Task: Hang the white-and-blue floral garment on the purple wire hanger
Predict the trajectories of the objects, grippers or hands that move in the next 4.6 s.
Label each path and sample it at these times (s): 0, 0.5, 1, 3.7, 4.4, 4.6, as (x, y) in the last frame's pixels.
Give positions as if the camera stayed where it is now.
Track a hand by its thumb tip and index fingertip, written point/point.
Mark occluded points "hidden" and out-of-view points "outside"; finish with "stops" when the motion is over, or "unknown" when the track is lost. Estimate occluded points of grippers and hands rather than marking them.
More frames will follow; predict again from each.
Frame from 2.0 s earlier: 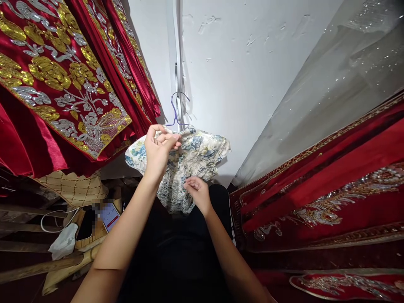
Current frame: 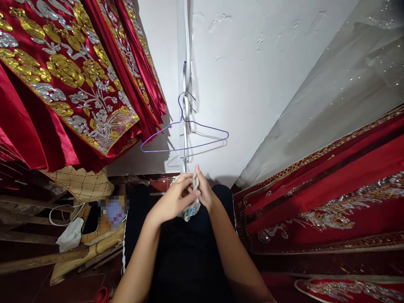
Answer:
white-and-blue floral garment: (191, 202) (197, 198) (179, 177) (195, 199) (189, 167) (189, 162)
purple wire hanger: (184, 130) (184, 130) (184, 130) (155, 147) (213, 127) (190, 122)
left hand: (194, 189)/(198, 186) (182, 198)/(172, 203) (148, 167)/(145, 168) (172, 145)/(173, 151) unknown
right hand: (193, 167)/(182, 183) (201, 177)/(198, 178) (205, 156)/(198, 156) (196, 163)/(191, 153) (220, 150)/(232, 124) (207, 146)/(215, 116)

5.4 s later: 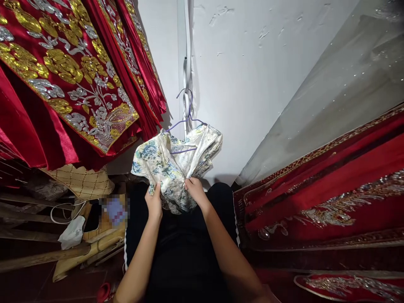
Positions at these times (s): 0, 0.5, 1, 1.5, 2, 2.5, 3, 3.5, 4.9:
white-and-blue floral garment: (177, 168) (187, 161) (186, 161) (186, 161) (187, 162) (186, 160) (186, 161) (187, 161) (188, 166)
left hand: (160, 185)/(158, 181) (182, 192)/(183, 188) (181, 192)/(183, 189) (181, 193)/(184, 189) (182, 193)/(184, 192) (181, 192)/(184, 190) (184, 193)/(186, 192) (188, 174)/(190, 171) (147, 163)/(151, 170)
right hand: (186, 181)/(188, 188) (182, 186)/(185, 193) (182, 189)/(185, 192) (182, 190)/(185, 193) (188, 184)/(191, 190) (182, 190)/(185, 193) (190, 177)/(193, 183) (199, 133)/(199, 142) (185, 173)/(189, 181)

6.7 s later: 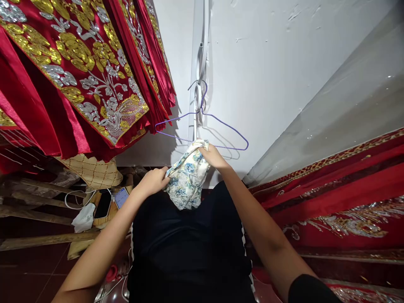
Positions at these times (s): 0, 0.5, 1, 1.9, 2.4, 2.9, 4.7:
white-and-blue floral garment: (188, 177) (193, 172) (188, 173) (199, 166) (203, 162) (200, 165) (196, 154)
purple wire hanger: (201, 125) (201, 125) (212, 128) (205, 124) (200, 120) (200, 120) (201, 106)
left hand: (169, 178)/(167, 180) (156, 149)/(160, 152) (168, 135)/(179, 128) (168, 132)/(172, 129) (153, 144)/(152, 146) (167, 158)/(166, 160) (169, 160)/(172, 153)
right hand: (201, 147)/(197, 144) (218, 150)/(219, 153) unknown

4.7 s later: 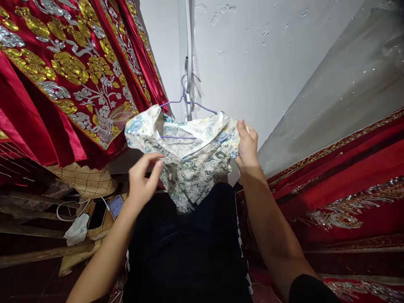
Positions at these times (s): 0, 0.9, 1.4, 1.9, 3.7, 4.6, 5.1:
white-and-blue floral garment: (188, 158) (187, 160) (191, 162) (188, 166) (175, 187) (199, 202) (180, 176)
purple wire hanger: (188, 114) (186, 129) stops
left hand: (160, 165)/(163, 158) (192, 190)/(187, 183) (186, 138)/(171, 135) (187, 142)/(171, 142) (142, 165)/(141, 169) (192, 178)/(200, 188) (155, 175)/(150, 172)
right hand: (235, 120)/(226, 123) (189, 194)/(187, 193) (187, 186)/(192, 193) (195, 152)/(193, 141) (210, 171)/(211, 173) (197, 195)/(203, 195) (201, 149)/(194, 145)

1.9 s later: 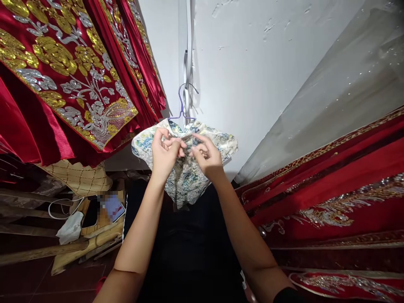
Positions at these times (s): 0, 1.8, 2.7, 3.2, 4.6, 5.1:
white-and-blue floral garment: (186, 163) (171, 184) (196, 201) (177, 174) (196, 166) (192, 161)
left hand: (184, 139)/(168, 139) (139, 162)/(138, 166) (189, 176)/(197, 186) (151, 172)/(147, 169) (147, 132)/(147, 131) (150, 130)/(149, 126)
right hand: (193, 150)/(190, 138) (207, 168)/(208, 170) (194, 193)/(200, 193) (199, 147)/(192, 142) (235, 145)/(231, 144) unknown

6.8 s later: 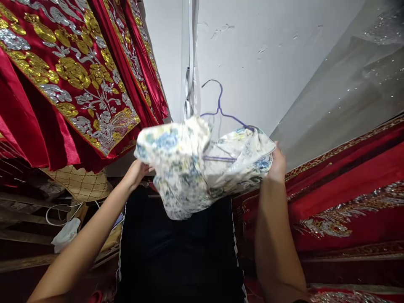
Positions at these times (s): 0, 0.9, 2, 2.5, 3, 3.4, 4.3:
white-and-blue floral garment: (196, 167) (178, 169) (185, 166) (186, 173) (184, 165) (193, 171) (188, 183)
purple wire hanger: (220, 128) (191, 129) stops
right hand: (272, 140)/(264, 142) (187, 176)/(185, 186) (192, 148)/(192, 155) (192, 144)/(190, 153) (184, 176)/(183, 182) (214, 172)/(215, 179) (196, 156)/(193, 146)

